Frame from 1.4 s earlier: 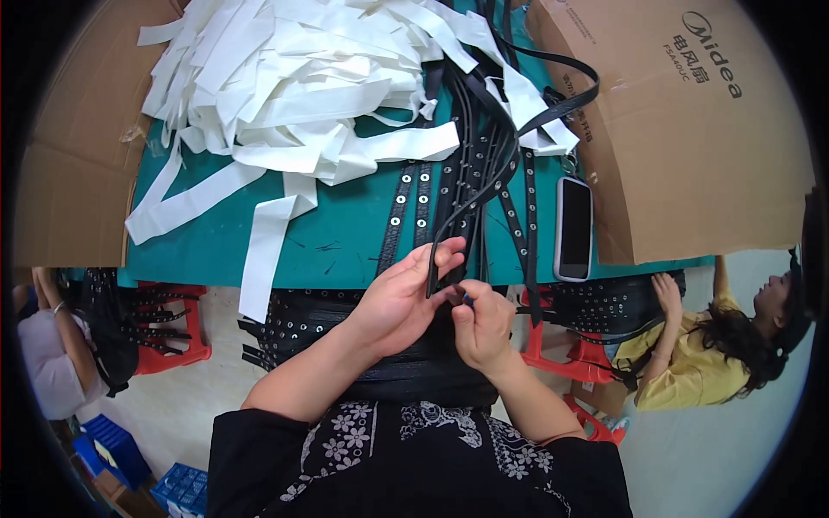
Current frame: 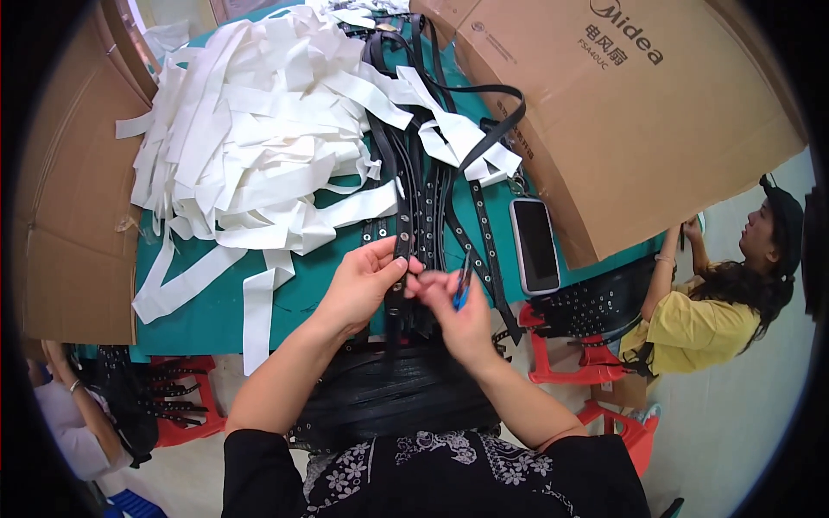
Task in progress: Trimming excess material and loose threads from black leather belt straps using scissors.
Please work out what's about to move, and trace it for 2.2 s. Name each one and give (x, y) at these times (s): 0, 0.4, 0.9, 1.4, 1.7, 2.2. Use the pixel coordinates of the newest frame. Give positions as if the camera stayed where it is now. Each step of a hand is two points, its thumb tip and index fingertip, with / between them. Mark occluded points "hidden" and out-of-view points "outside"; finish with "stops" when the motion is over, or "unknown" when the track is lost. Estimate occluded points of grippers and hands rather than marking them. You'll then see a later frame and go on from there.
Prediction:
blue-handled thread snips: (462, 287) (412, 203) (433, 113) (544, 134) (596, 195) (545, 276)
black leather strap with eyelets: (403, 194) (365, 213) (429, 169) (414, 244) (436, 272) (498, 309)
left hand: (404, 262)/(416, 249) (377, 339)/(391, 329) (394, 423)/(408, 409) (264, 449)/(265, 448) (262, 441)/(262, 434) (417, 358)/(412, 324)
right hand: (429, 285)/(442, 280) (388, 164)/(382, 177) (411, 89)/(402, 89) (509, 142)/(532, 138) (565, 194)/(589, 187) (523, 280)/(548, 248)

